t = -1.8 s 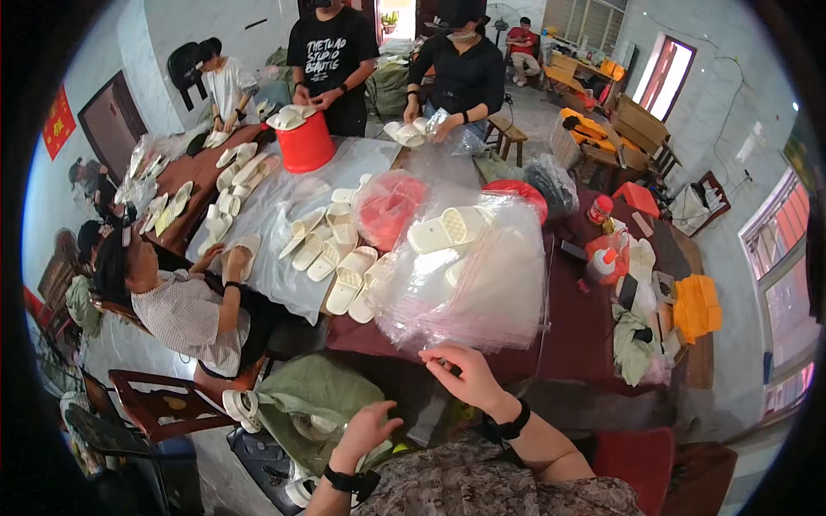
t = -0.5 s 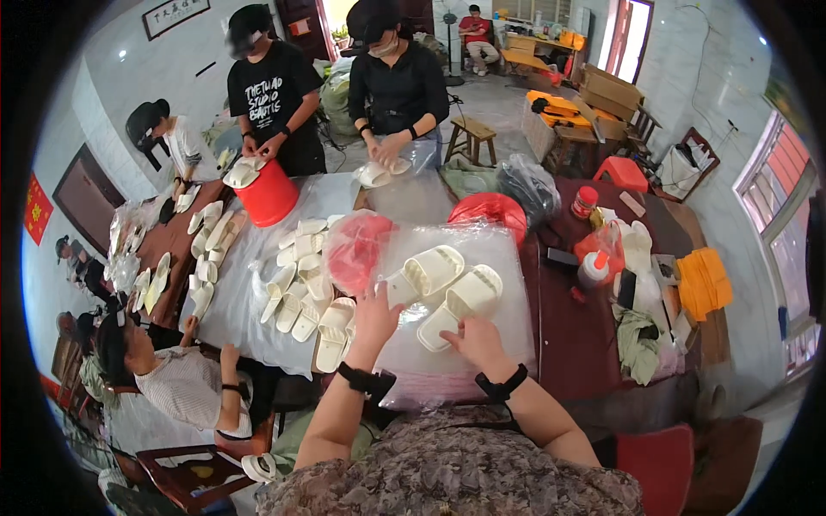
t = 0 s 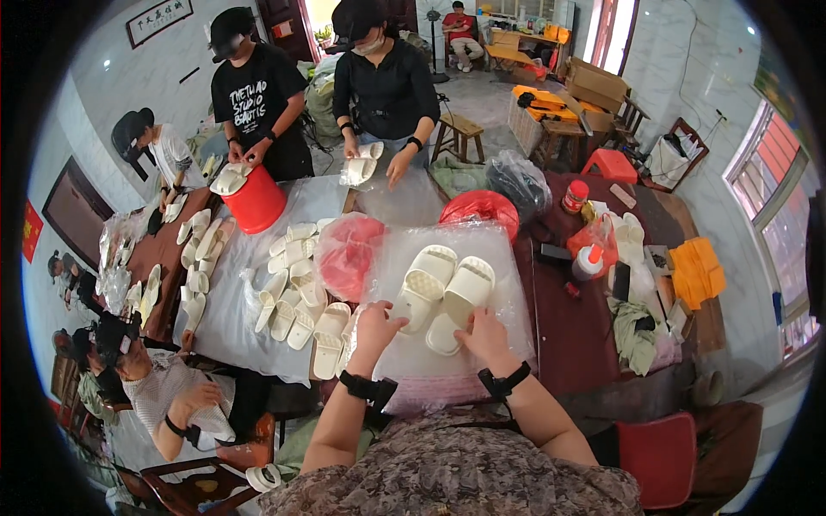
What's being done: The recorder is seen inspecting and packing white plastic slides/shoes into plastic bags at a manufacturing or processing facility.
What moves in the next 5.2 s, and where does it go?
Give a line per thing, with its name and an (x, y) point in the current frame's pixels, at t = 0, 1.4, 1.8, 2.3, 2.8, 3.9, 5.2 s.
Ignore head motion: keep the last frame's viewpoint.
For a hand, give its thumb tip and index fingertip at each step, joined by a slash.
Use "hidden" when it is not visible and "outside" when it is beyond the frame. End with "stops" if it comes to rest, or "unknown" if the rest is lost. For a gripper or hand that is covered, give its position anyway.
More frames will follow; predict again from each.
pair of white slides: (444, 294) (446, 285) (449, 288) (472, 330) (498, 344) (452, 287) (487, 288)
clear plastic bag: hidden hidden (440, 305) (433, 297) (442, 296) (444, 301) (477, 292)
left hand: (404, 323)/(385, 303) (426, 339)/(417, 328) (437, 361)/(422, 328) (444, 350)/(430, 316) (437, 327)/(436, 306) (477, 366)/(494, 338) (444, 373)/(412, 322)
right hand: (457, 334)/(474, 320) (440, 299)/(454, 292) (453, 290)/(462, 288) (486, 324)/(488, 315) (499, 350)/(506, 340) (458, 296)/(466, 291) (507, 305)/(511, 300)

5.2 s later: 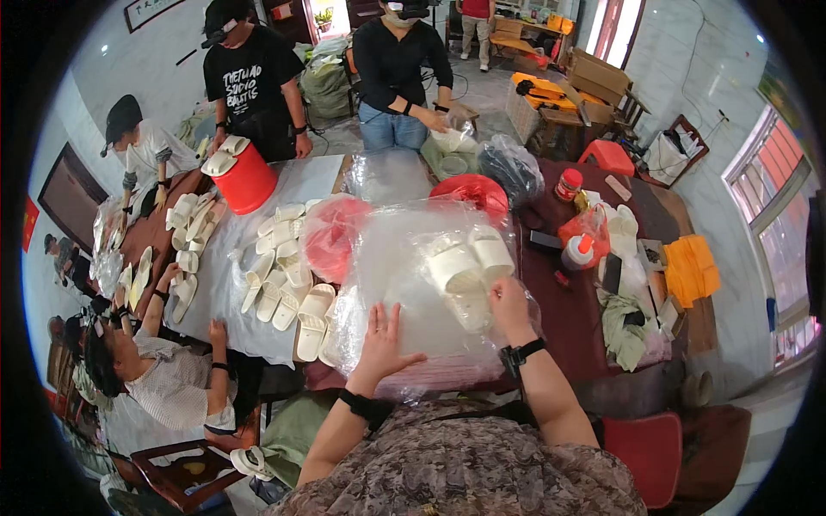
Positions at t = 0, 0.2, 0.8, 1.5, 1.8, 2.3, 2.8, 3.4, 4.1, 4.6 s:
pair of white slides: (472, 273) (519, 277) hidden hidden hidden hidden (517, 281) stops
pair of white slides: (323, 322) (323, 322) (323, 322) (329, 322) (336, 320) (300, 307) (361, 277) (430, 272) (427, 274) (434, 273)
clear plastic bag: (462, 277) (519, 285) hidden hidden hidden hidden (521, 280) stops
left hand: (424, 358)/(394, 305) (423, 358)/(393, 307) (429, 355)/(399, 307) (323, 321)/(317, 323) (333, 311)/(334, 317) (281, 318)/(291, 311) (328, 290)/(338, 259) (427, 307)/(410, 284) (420, 330)/(392, 297) (418, 354)/(390, 300)
right hand: (492, 291)/(496, 287) (526, 296)/(531, 289) (497, 286)/(497, 270) (434, 345)/(435, 312) (434, 347)/(438, 314) (433, 346)/(434, 313) (432, 343)/(432, 313) (447, 331)/(442, 316) (429, 304)/(441, 292) (437, 269)/(448, 269)

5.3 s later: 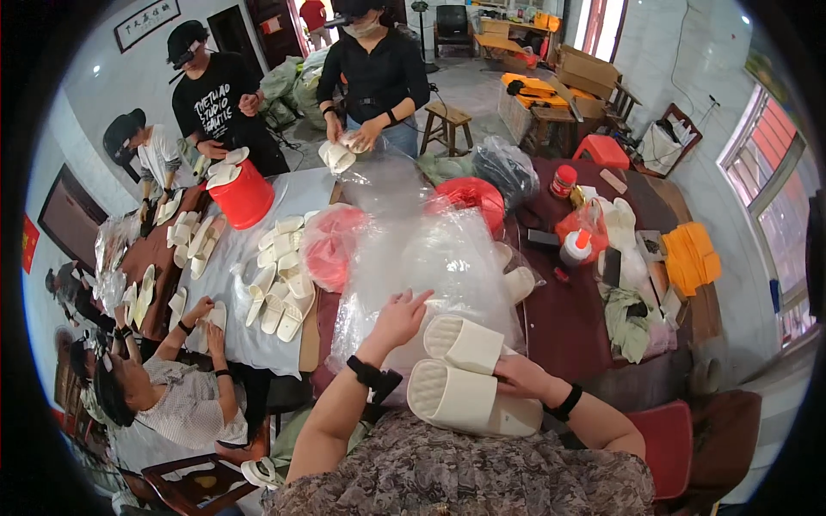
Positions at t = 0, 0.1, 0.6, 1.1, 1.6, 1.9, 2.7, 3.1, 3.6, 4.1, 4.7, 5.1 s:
pair of white slides: (467, 377) (468, 374) (508, 350) (490, 364) (483, 354) (477, 342) (432, 275) stops
left hand: (422, 309)/(427, 290) (422, 305)/(429, 290) (438, 325)/(433, 298) (428, 318)/(438, 300) (430, 314)/(440, 294) (457, 334)/(471, 309) (443, 371)/(450, 327) (412, 353)/(387, 313) (417, 356)/(391, 314) (422, 355)/(392, 315) (313, 331)/(314, 332) (292, 307)/(299, 316)
right hand: (487, 383)/(473, 364) (488, 380)/(477, 362) (519, 352)/(522, 343) (504, 377)/(504, 360) (486, 354)/(490, 343) (470, 344)/(476, 332) (436, 322)/(430, 300) (449, 355)/(443, 340) (430, 309)/(447, 286) (425, 301)/(445, 281) (432, 303)/(450, 281) (440, 304)/(458, 287)

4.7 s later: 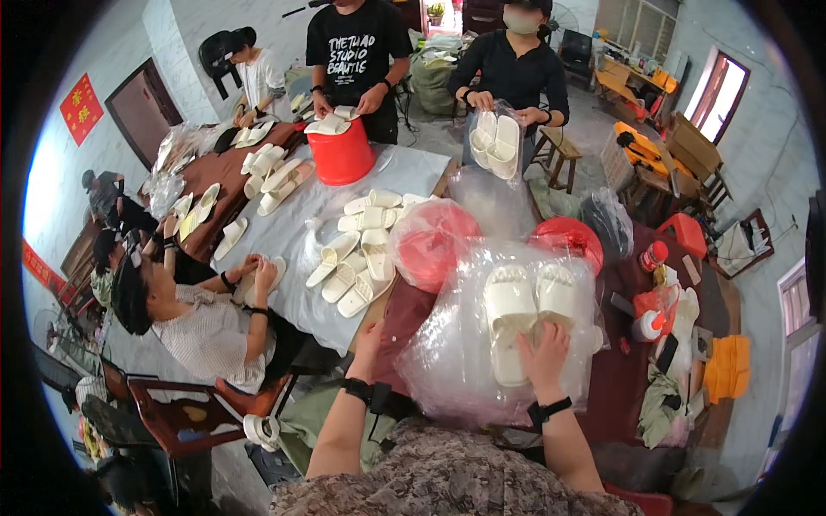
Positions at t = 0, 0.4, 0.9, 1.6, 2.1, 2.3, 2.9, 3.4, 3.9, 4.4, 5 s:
pair of white slides: (530, 313) (530, 313) (530, 315) (527, 315) (558, 326) (578, 339) (604, 363) stops
pair of white slides: (352, 288) (352, 288) (362, 282) (389, 298) (532, 322) (522, 329) (515, 331) (520, 326) (532, 320) (557, 358) (547, 404)
clear plastic bag: (507, 329) (507, 329) (512, 331) (512, 331) (544, 315) (572, 333) (603, 366) stops
clear plastic bag: hidden hidden hidden hidden hidden (534, 350) (534, 350) (534, 350) (534, 350) (528, 334) (535, 332)
left hand: (382, 319)/(380, 319) (361, 283)/(361, 292) (358, 263)/(373, 273) (343, 301)/(367, 294) (486, 307)/(502, 297) (497, 306)/(508, 301) (473, 357)/(464, 330) (474, 358)/(466, 334) (488, 372)/(481, 332) (503, 381)/(515, 357) (513, 351)/(520, 340)
right hand: (522, 338)/(546, 323) (530, 342)/(552, 331) (529, 342)/(548, 331) (534, 332)/(540, 331) (578, 331)/(578, 332) (612, 337)/(611, 338) (530, 348)/(531, 339) (498, 332)/(522, 317) (518, 316)/(530, 315) (566, 350)/(569, 352) (549, 406)/(554, 397)

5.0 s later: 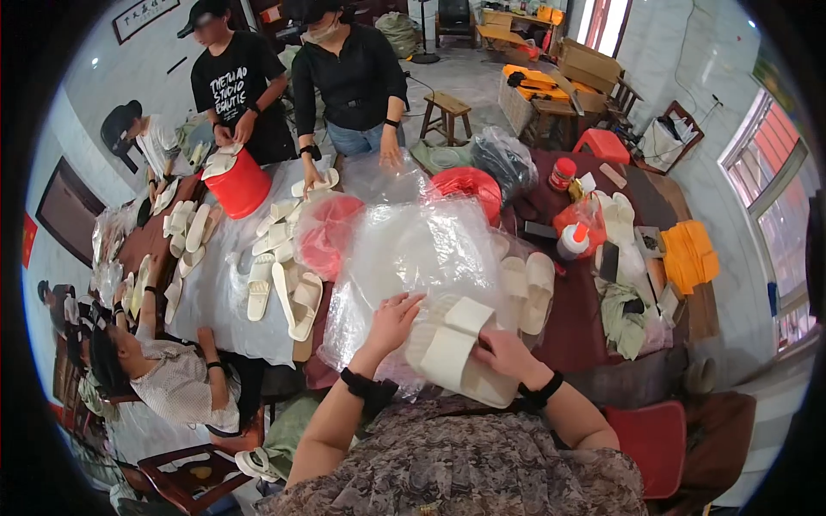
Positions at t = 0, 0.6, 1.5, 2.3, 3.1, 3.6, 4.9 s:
pair of white slides: (460, 348) (457, 356) (462, 310) (419, 277) stops
pair of white slides: (298, 302) (298, 302) (298, 302) (298, 302) (298, 302) (304, 295) (292, 319)
left hand: (417, 308)/(422, 295) (391, 296)/(392, 280) (441, 344)/(461, 322) (417, 370)/(412, 323) (358, 333)/(347, 318) (322, 327)/(289, 327) (284, 340)/(283, 337)
right hand: (473, 350)/(478, 340) (461, 362)/(467, 351) (466, 311)/(476, 310) (437, 356)/(430, 336) (437, 339)/(449, 297) stops

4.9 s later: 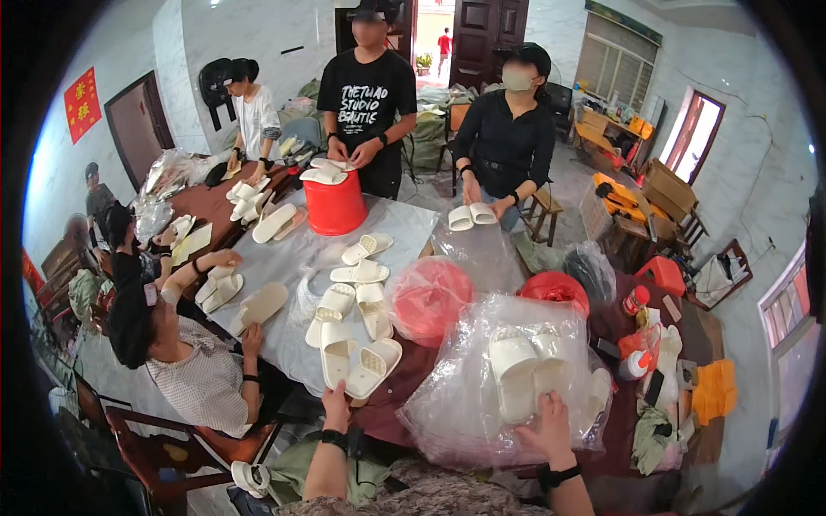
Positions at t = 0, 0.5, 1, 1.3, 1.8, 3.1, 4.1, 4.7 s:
pair of white slides: (529, 372) (526, 378) (550, 382) (563, 384) (583, 386) (609, 397) stops
pair of white slides: (357, 362) (439, 351) (507, 372) (508, 369) (500, 376) (518, 364) (516, 363) (558, 401)
clear plastic bag: (506, 381) (506, 383) (496, 389) (523, 379) (562, 383) (607, 401) stops
left hand: (341, 380)/(339, 376) (408, 392)/(413, 384) (486, 399)/(488, 391) (482, 398)/(484, 392) (473, 402)/(475, 396) (491, 401)/(487, 415) (488, 427)/(491, 394) (502, 424)/(506, 393)
right hand: (520, 429)/(544, 395) (525, 421)/(542, 392) (542, 409)/(542, 392) (561, 396)/(559, 393) (604, 393)/(603, 389) (518, 391)/(531, 382) (515, 368)/(524, 372) (564, 397)/(568, 408)

